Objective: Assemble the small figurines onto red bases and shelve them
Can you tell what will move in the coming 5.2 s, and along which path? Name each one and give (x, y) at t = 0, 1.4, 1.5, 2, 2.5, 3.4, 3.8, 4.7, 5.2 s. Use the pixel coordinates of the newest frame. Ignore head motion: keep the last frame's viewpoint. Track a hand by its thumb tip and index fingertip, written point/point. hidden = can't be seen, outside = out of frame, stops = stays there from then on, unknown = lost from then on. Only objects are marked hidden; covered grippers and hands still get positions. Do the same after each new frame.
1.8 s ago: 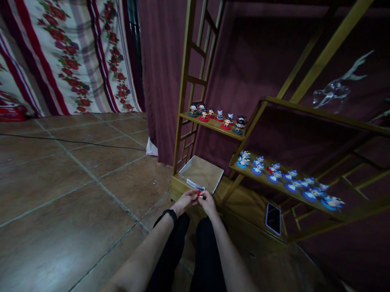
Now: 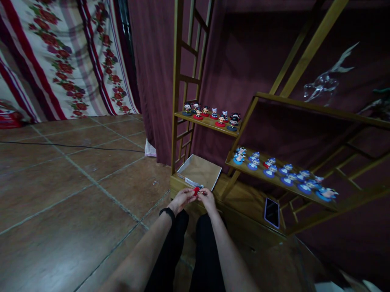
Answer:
left hand: (195, 192)/(195, 192) (198, 196)/(198, 193) (198, 196)/(198, 193) (196, 198)/(201, 196) (197, 201)/(203, 196) (197, 199)/(200, 196) (195, 195)/(195, 195) (196, 194)/(195, 191) (197, 195)/(196, 194)

